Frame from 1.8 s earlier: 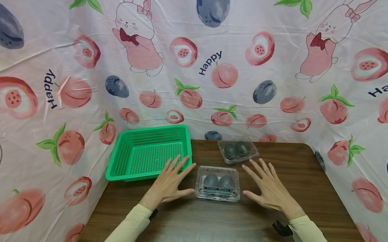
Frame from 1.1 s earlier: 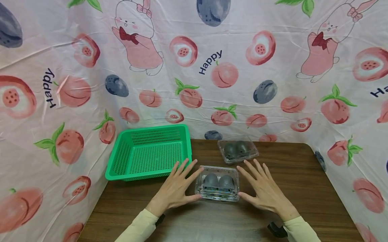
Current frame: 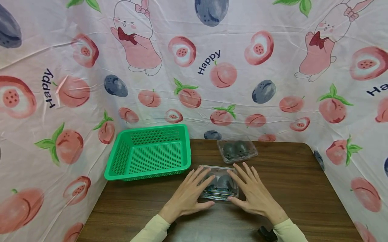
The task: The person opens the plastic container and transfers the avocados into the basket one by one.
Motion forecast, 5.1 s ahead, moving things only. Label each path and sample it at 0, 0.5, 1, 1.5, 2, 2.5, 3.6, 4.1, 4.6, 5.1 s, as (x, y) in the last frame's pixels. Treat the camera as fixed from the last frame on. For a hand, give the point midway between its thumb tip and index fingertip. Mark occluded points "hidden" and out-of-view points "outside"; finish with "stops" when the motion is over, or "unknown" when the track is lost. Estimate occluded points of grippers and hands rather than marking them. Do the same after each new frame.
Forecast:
right hand: (220, 183) (216, 184) (214, 185) (212, 187) (214, 187) stops

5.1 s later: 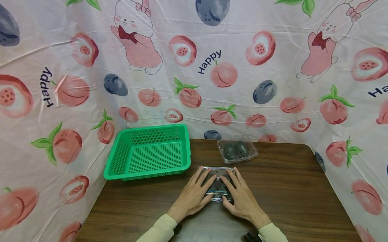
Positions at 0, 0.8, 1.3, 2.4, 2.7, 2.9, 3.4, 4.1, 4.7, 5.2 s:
left hand: (208, 183) (207, 180) (207, 183) (206, 182) (205, 182) (203, 181) (199, 178) (194, 174) (195, 169) (195, 165)
right hand: (216, 186) (215, 185) (216, 185) (219, 180) (221, 179) (223, 178) (228, 178) (232, 181) (230, 186) (227, 188)

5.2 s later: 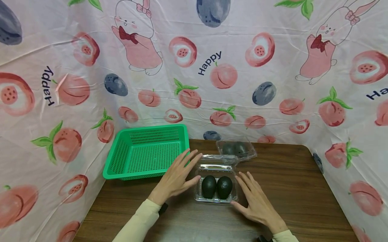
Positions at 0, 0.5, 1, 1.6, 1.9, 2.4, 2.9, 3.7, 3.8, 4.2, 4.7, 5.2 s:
left hand: (194, 165) (194, 162) (195, 159) (196, 154) (197, 152) (198, 150) (197, 148) (197, 147) (197, 147) (197, 147) (196, 147) (196, 150)

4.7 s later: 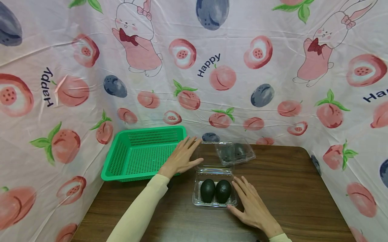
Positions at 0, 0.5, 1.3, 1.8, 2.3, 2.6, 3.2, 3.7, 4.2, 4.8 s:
left hand: (195, 149) (195, 151) (198, 166) (203, 176) (207, 186) stops

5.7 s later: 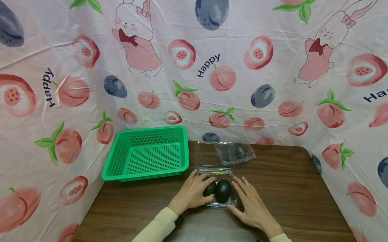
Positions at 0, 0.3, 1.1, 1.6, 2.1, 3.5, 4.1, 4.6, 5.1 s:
dark green avocado: (209, 189) (209, 189) (210, 187) (209, 181) (204, 174) (188, 157) (179, 149) (173, 144) (172, 140)
left hand: (208, 185) (208, 185) (210, 183) (209, 178) (204, 171) (187, 155) (178, 148) (171, 141) (170, 136)

